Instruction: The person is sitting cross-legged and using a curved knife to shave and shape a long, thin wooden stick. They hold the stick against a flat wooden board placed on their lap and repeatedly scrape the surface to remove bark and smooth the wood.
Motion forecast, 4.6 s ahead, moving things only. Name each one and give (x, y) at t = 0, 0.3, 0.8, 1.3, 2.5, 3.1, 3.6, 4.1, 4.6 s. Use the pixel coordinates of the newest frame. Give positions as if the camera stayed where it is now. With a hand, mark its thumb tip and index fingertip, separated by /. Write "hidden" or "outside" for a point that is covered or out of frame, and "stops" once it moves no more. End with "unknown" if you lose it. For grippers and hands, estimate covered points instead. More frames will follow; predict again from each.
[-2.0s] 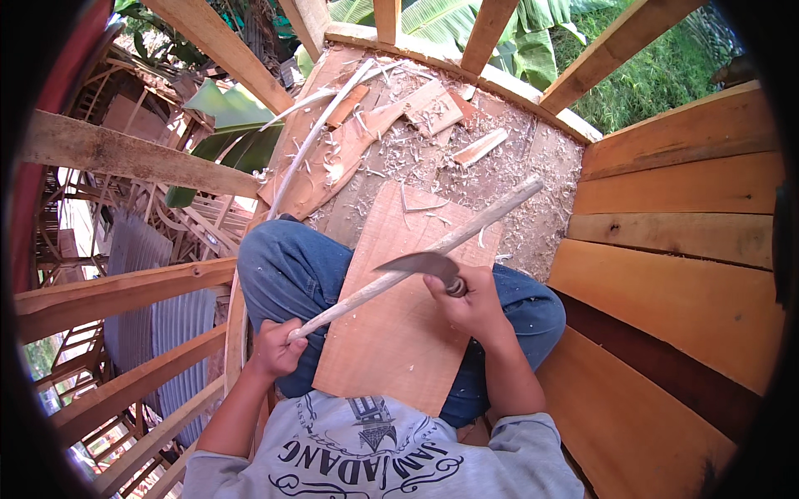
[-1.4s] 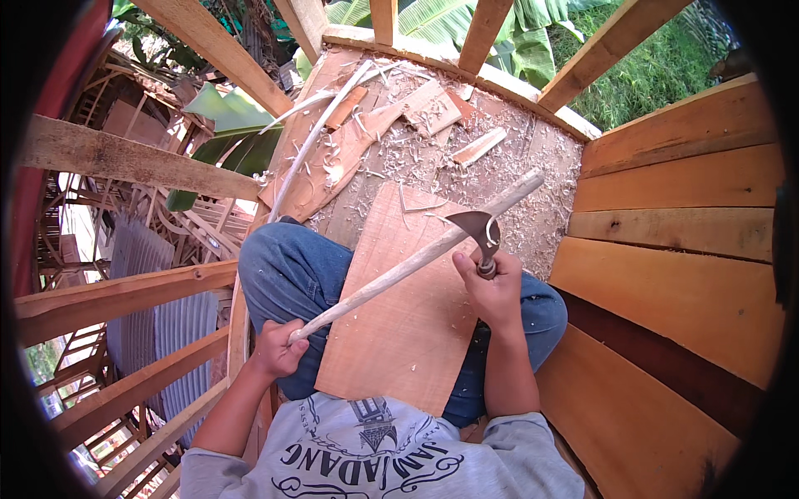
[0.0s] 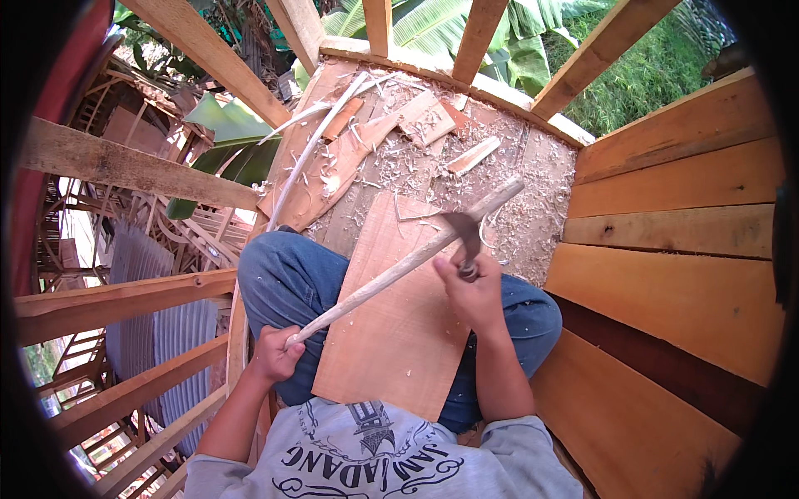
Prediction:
long thin wooden stick: (407, 263) (422, 286) (406, 260) (405, 261) (413, 270) (409, 269) (412, 271) stops
curved knife: (467, 233) (572, 227) (519, 231) (446, 244) (607, 218) (468, 240) (566, 225) (554, 209) (465, 252)
right hand: (444, 263)/(458, 281) (485, 243)/(494, 268) (491, 245)/(488, 267) (453, 260)/(480, 276) (582, 232)/(565, 263) (469, 253)/(504, 271) (560, 246)/(552, 280) (560, 228)/(563, 264) (463, 276)/(500, 296)

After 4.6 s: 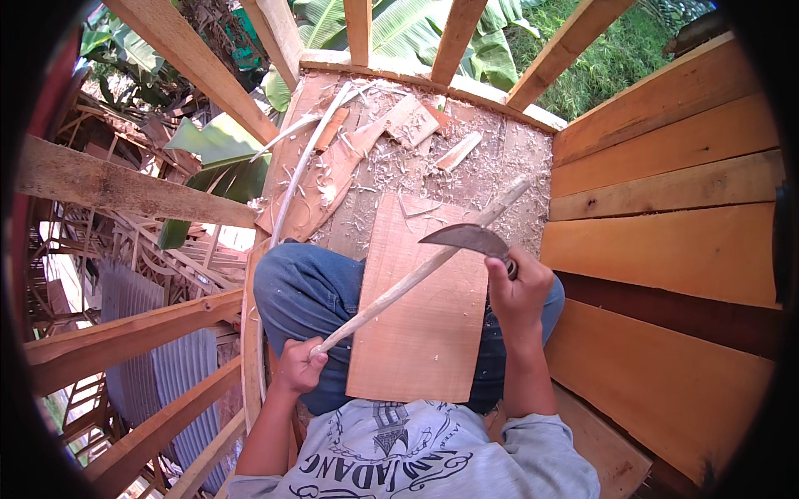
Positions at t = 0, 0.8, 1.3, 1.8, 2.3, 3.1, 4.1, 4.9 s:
long thin wooden stick: (424, 268) (437, 283) (438, 291) (453, 309) (440, 291) (430, 282) (450, 280) (456, 284)
curved knife: (474, 237) (473, 241) (570, 248) (571, 257) (463, 292) (558, 263) (435, 336) (461, 309)
left hand: (331, 349)/(315, 359) (336, 353)/(320, 359) (339, 355)/(325, 358) (355, 385)/(338, 361) (417, 364)/(403, 371) (402, 373)/(394, 375) (424, 385)/(411, 388) (420, 387)/(405, 390)
right hand: (477, 259)/(510, 272) (510, 245)/(529, 268) (536, 273)/(506, 267) (499, 281)/(489, 282) (465, 322)/(474, 319) (541, 287)/(558, 304) (451, 338)/(509, 332) (473, 312)/(524, 310)

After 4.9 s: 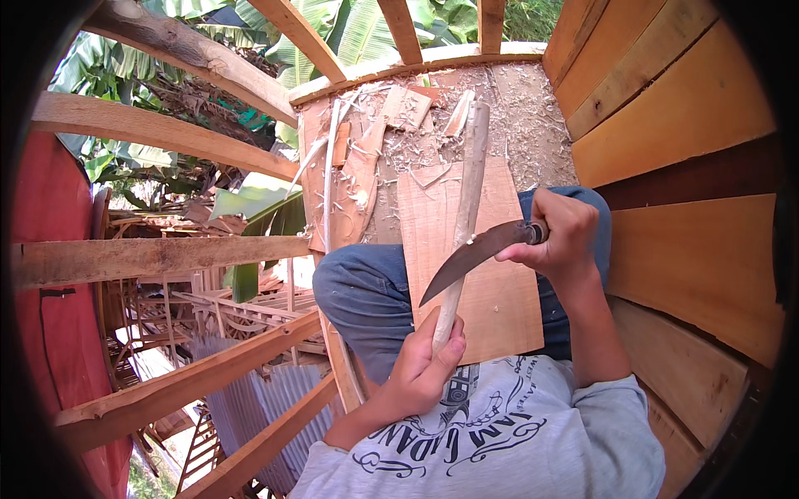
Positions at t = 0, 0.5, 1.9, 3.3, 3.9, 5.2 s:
long thin wooden stick: (466, 227) (442, 222) (465, 235) (483, 243) (481, 245) (485, 278)
curved knife: (481, 248) (452, 281) (454, 317) (481, 286) (487, 276) (502, 251)
left hand: (463, 337)/(453, 344) (444, 329)/(444, 337) (455, 341)/(448, 351) (460, 339)/(453, 313) (459, 340)/(457, 335) (446, 361)/(445, 365)
right hand: (487, 246)/(551, 230) (462, 288)/(524, 259) (463, 306)/(518, 272) (494, 294)/(533, 279) (499, 293)/(533, 282) (511, 270)/(554, 262)

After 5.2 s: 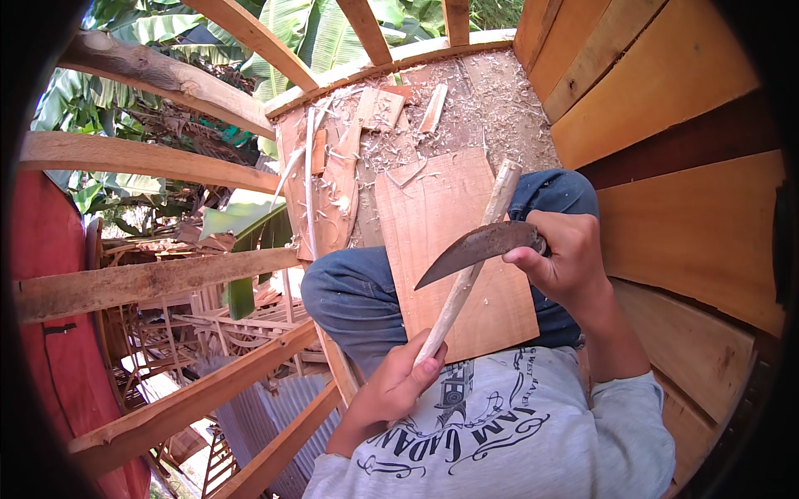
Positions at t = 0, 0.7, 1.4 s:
curved knife: (482, 243) (473, 262) (456, 293)
right hand: (492, 262)/(539, 250) (483, 286)/(524, 272) (469, 299)/(504, 278)

